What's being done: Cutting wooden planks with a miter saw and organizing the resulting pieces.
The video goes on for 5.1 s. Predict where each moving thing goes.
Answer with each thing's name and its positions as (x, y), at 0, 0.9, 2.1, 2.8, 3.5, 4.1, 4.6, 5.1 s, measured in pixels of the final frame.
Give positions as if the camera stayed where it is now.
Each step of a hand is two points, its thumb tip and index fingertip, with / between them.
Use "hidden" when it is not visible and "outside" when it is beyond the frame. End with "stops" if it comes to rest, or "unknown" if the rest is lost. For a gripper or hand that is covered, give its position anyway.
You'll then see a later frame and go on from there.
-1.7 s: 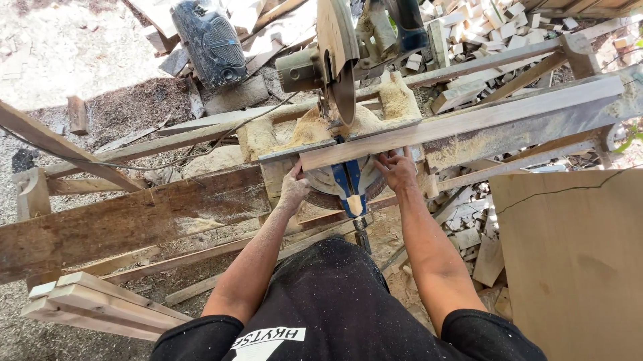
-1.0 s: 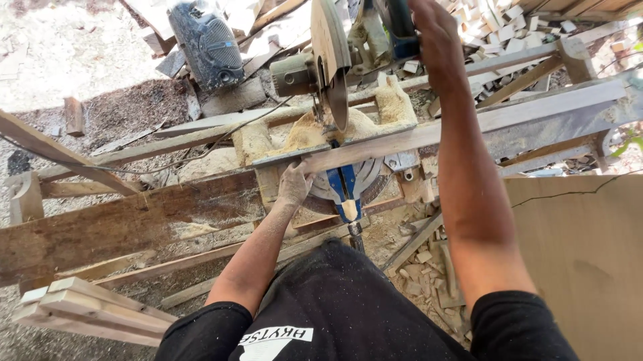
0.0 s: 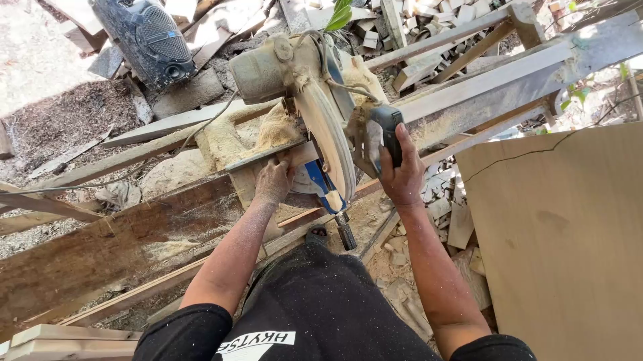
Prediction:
miter saw head: (323, 112) (320, 118) (315, 51) (322, 41) stops
long wooden plank: (447, 98) (444, 99) (454, 100) (454, 100) (448, 98) (126, 341) outside outside
short wooden offcut: hidden hidden (304, 187) (393, 170) hidden hidden hidden hidden
left hand: (292, 171)/(289, 156) (291, 170)/(286, 153) (301, 205)/(291, 190) (335, 222)/(326, 200) (238, 291)/(227, 286) outside unknown
right hand: (385, 148)/(400, 126) (383, 166)/(399, 153) (366, 31)/outside (394, 159)/(389, 150) (405, 126)/(405, 104) outside/(190, 292) outside outside/(127, 331)

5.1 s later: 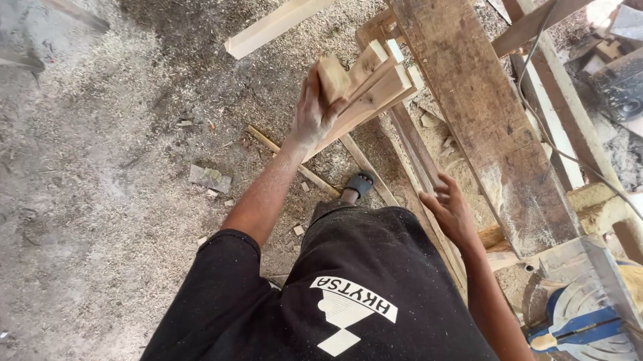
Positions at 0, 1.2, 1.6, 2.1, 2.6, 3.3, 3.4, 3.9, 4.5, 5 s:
long wooden plank: (281, 22) outside (371, 17) (511, 148) (505, 221) (541, 166) (547, 170) (580, 173) (595, 169) (582, 161)
left hand: (347, 105)/(318, 64) (314, 10)/(303, 32) (274, 144)/(269, 150) (278, 178)/(276, 182) (450, 70)/(427, 47) (490, 162)/(518, 141) (493, 158)/(524, 135) (506, 142)/(538, 113) (573, 265)/(604, 228) (570, 258)/(605, 225)
right hand: (420, 197)/(437, 176) (443, 229)/(440, 227) (488, 163)/(480, 159) outside unknown

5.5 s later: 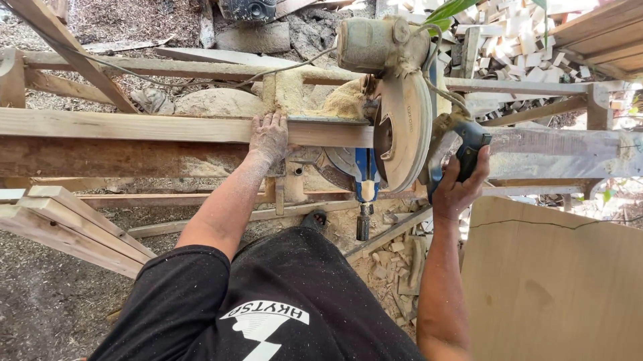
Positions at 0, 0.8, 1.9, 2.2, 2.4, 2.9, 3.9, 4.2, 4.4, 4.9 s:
miter saw head: (410, 110) (403, 117) (399, 119) (397, 122) (399, 119) (435, 44) (445, 39) stops
long wooden plank: (176, 128) (172, 128) (173, 127) (170, 126) (173, 127) (173, 134) (186, 146) (290, 145) (336, 146) (372, 142)
left hand: (298, 150)/(283, 112) (301, 149)/(283, 113) (300, 149)/(283, 113) (299, 150)/(282, 113) (299, 150)/(283, 114) (297, 159)/(282, 125) (229, 165)/(231, 138) (326, 152)/(318, 141) (279, 140)/(277, 135) (200, 142)/(199, 134)
right hand: (456, 159)/(485, 148) (448, 171)/(474, 167) (439, 180)/(465, 178) (430, 186)/(456, 186) (435, 181)/(462, 180) (510, 47)/outside (519, 127)/(503, 129) (416, 176)/(409, 177) (377, 189)/(372, 179) (364, 166)/(370, 147)

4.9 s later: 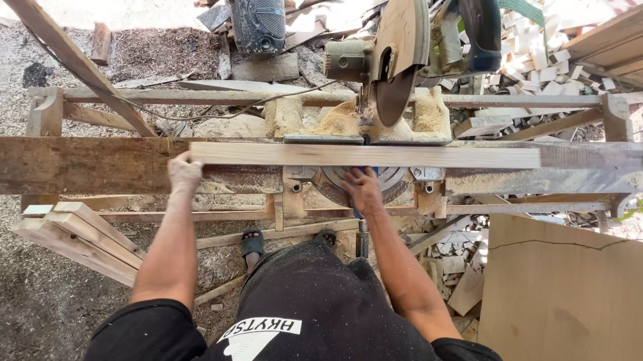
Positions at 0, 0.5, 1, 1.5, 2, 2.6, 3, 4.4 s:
miter saw head: (407, 55) (407, 55) (407, 55) (399, 52) (393, 109) (387, 126) (387, 130) (377, 137)
long wooden plank: (364, 155) (472, 149) (497, 146) (485, 147) (485, 148) (490, 149) stops
left hand: (201, 159)/(201, 152) (303, 163)/(310, 150) (324, 163)/(334, 149) (335, 161)/(335, 146) (341, 160)/(332, 155) (338, 159)/(330, 156) stops
right hand: (356, 179)/(363, 161) (394, 173)/(413, 158) (430, 156)/(439, 148) (502, 18)/outside (452, 134)/(473, 108) (430, 177)/(456, 169) (428, 181)/(453, 175) (412, 198)/(433, 197)

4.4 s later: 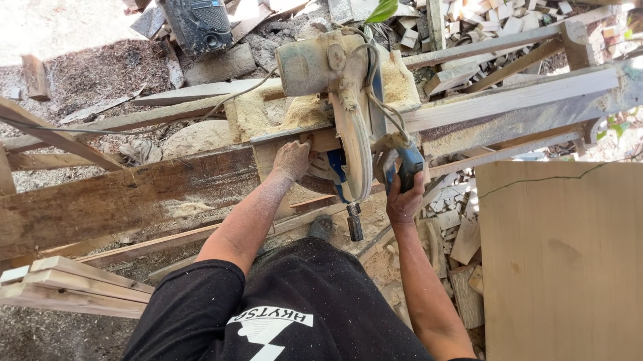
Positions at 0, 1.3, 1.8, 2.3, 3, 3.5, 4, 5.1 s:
miter saw head: (352, 118) (360, 21) (360, 21) (360, 21) hidden hidden hidden hidden
long wooden plank: (467, 108) (470, 114) (493, 107) (413, 179) (247, 329) outside outside (25, 333)
left hand: (313, 154)/(305, 148) (289, 259)/(290, 233) (274, 286)/(263, 284) (301, 330)/(296, 333) outside outside outside (1, 325)/(19, 295)
right hand: (398, 175)/(419, 171) (356, 240)/(358, 233) (458, 128)/(455, 98) unknown

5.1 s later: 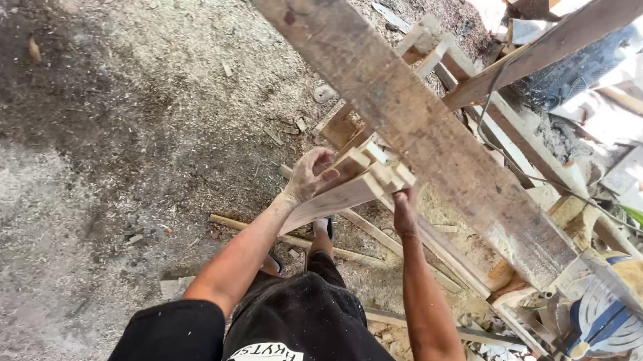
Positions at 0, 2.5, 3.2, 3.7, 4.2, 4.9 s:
bundle of cut planks: (347, 183) outside hidden outside hidden hidden
left hand: (340, 183)/(335, 156) outside unknown

